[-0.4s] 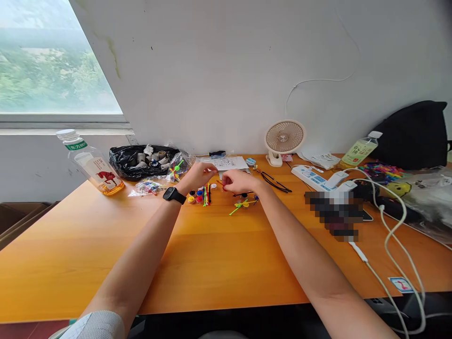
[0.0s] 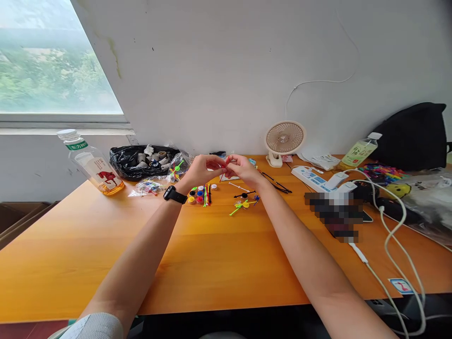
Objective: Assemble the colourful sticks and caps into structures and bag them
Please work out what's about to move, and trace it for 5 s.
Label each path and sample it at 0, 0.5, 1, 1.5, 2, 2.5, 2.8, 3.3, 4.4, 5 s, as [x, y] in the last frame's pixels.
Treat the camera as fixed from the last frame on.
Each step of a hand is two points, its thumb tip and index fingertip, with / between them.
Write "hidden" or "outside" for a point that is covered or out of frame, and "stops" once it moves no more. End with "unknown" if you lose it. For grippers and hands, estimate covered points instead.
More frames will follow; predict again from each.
red stick: [224, 169] [222, 171] [230, 175] [230, 188] stops
red cap: [225, 164] [222, 166] [216, 177] [215, 184] [215, 191] stops
black stick: [244, 195] [244, 195] [244, 195] [241, 195] [242, 194] [227, 166] [224, 166] [231, 168] hidden hidden
black cap: [244, 195] [244, 195] [244, 195] [245, 195] [244, 195] [227, 162] [223, 163] hidden [215, 199] [215, 199]
green stick: [238, 207] [238, 207] [238, 207] [238, 207] [238, 207] [238, 207] [238, 207] [238, 207] hidden [240, 190]
left hand: [229, 170]/[228, 167] [226, 173]/[225, 170] [223, 187]/[221, 183] [221, 202]/[221, 196] [216, 194]/[218, 188] [231, 168]/[229, 163] [226, 168]/[226, 165] [221, 180]/[220, 178] [214, 199]/[223, 191] [218, 201]/[222, 190]
right hand: [224, 166]/[227, 164] [222, 170]/[222, 165] [228, 179]/[223, 181] [247, 197]/[245, 191] [251, 200]/[246, 194] [227, 169]/[228, 166] [223, 165]/[226, 165] [227, 171]/[225, 172] [236, 206]/[236, 202] [235, 193]/[244, 193]

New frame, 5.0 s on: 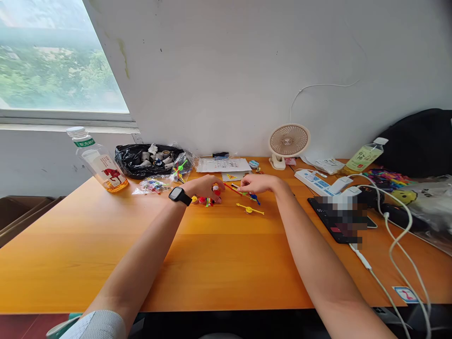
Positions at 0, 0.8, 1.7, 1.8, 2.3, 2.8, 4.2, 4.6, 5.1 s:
green stick: [242, 191] [235, 160] [233, 163] [232, 164] [233, 172] hidden [234, 192] stops
green cap: hidden [234, 164] [231, 165] [230, 167] [225, 175] hidden [224, 189] stops
blue stick: [255, 199] [255, 199] [255, 199] [255, 199] [255, 199] [255, 199] [233, 163] [227, 154] [228, 160]
blue cap: [254, 197] [254, 197] [254, 197] [254, 197] [254, 197] [254, 197] [235, 166] [228, 157] [227, 162]
left hand: [220, 202]/[224, 192] [236, 167]/[234, 171] [230, 170]/[230, 171] [229, 172]/[229, 174] [228, 174]/[227, 174] [232, 191]/[231, 189] [233, 172]/[235, 167] [232, 161]/[230, 155] [231, 166]/[231, 161]
right hand: [237, 195]/[247, 194] [228, 170]/[231, 162] [227, 173]/[229, 169] [227, 175]/[229, 171] [230, 178]/[231, 174] [240, 186]/[238, 181] [230, 173]/[232, 169] [226, 160]/[227, 157] [227, 164]/[229, 162]

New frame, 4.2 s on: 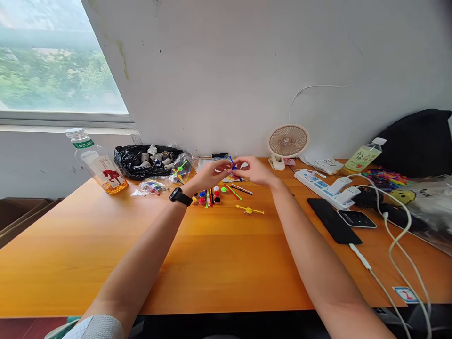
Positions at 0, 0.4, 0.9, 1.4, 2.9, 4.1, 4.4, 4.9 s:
blue stick: [233, 164] [227, 155] [228, 160] [229, 166] hidden [240, 193] stops
blue cap: [234, 167] [228, 157] [227, 163] [228, 165] hidden [223, 195] stops
yellow stick: [249, 210] [249, 210] [249, 210] [249, 210] [251, 211] [233, 163] [235, 176] hidden
yellow cap: [249, 210] [249, 210] [249, 210] [249, 210] [249, 209] [232, 163] hidden hidden
left hand: [233, 173]/[234, 168] [231, 162]/[230, 156] [231, 167]/[230, 162] [231, 169]/[230, 165] [229, 199]/[232, 194] [233, 171]/[234, 168] [234, 192]/[230, 187] [230, 208]/[230, 204]
right hand: [230, 173]/[232, 170] [225, 161]/[226, 158] [227, 165]/[229, 162] [227, 169]/[231, 164] [246, 218]/[248, 207] [229, 168]/[231, 167] [235, 178]/[236, 182] [232, 195]/[234, 182]

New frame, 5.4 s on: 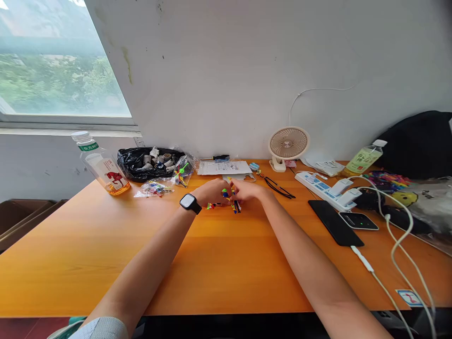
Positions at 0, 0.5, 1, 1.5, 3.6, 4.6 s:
black eyeglasses: [280, 188] [280, 188] [280, 188] [278, 186] hidden [288, 185]
small clear plastic bag: [153, 190] [153, 190] [153, 190] [153, 190] [162, 191] [153, 190]
left hand: [230, 203]/[231, 197] [223, 206]/[229, 193] [213, 193]/[216, 182] [149, 181]/[147, 176] [162, 182]/[153, 184] [163, 182]/[153, 184]
right hand: [230, 201]/[230, 190] [231, 197]/[229, 193] [235, 192]/[234, 189] [278, 192]/[280, 188] [252, 178]/[255, 179] [156, 185]/[162, 187]

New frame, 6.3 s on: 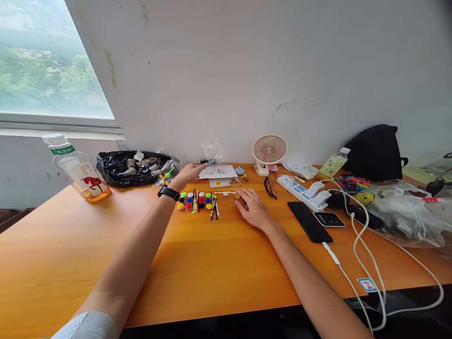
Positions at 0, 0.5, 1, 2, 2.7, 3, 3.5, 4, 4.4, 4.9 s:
small clear plastic bag: [212, 153] [208, 166] stops
white stick: [225, 193] [225, 193] [228, 182] hidden [232, 200] stops
white cap: [225, 193] [225, 193] [227, 182] hidden hidden hidden hidden hidden [222, 196] [222, 196]
yellow stick: hidden hidden hidden hidden hidden [242, 194] [238, 188] [232, 181] [236, 181] [235, 190]
yellow cap: hidden hidden hidden hidden hidden hidden hidden [232, 181] [233, 184] [232, 192]
left hand: [209, 165]/[208, 167] [222, 191]/[223, 186] [229, 186]/[230, 182] [226, 194]/[228, 192] [222, 202]/[224, 200] [224, 195]/[227, 191] [226, 192]/[228, 190] [238, 188]/[234, 186] [234, 189]/[234, 183] [230, 195]/[235, 192]
right hand: [237, 201]/[234, 190] [235, 197]/[229, 193] [228, 184]/[230, 183] [226, 190]/[225, 187] [243, 194]/[242, 192] [248, 192]/[246, 195] [249, 189]/[247, 185] [229, 190]/[227, 178] [231, 186]/[235, 184] [231, 192]/[237, 189]

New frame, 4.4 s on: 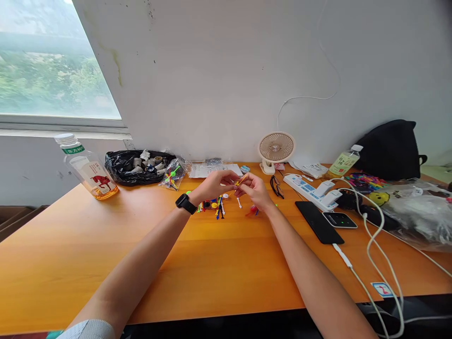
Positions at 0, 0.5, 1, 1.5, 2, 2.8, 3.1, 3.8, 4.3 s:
yellow stick: [242, 180] [241, 188] [239, 194] [237, 198] [237, 198] [237, 198] [237, 198] hidden hidden
yellow cap: [239, 183] [238, 190] [236, 192] [234, 194] [232, 196] hidden hidden hidden hidden
green stick with cap: hidden hidden hidden hidden [265, 194] [260, 184] [258, 179] [236, 180] [232, 187]
left hand: [239, 188]/[240, 182] [236, 194]/[241, 190] [235, 200]/[240, 197] [229, 197]/[232, 194] [227, 190]/[233, 188] [231, 199]/[236, 197] [238, 191]/[243, 183] [235, 189]/[235, 186] [234, 194]/[233, 190]
right hand: [236, 185]/[241, 183] [237, 190]/[242, 188] [241, 190]/[241, 186] [265, 200]/[261, 198] [270, 194]/[268, 194] [264, 197]/[275, 199] [257, 181]/[262, 183] [232, 183]/[233, 185] [231, 189]/[232, 186]

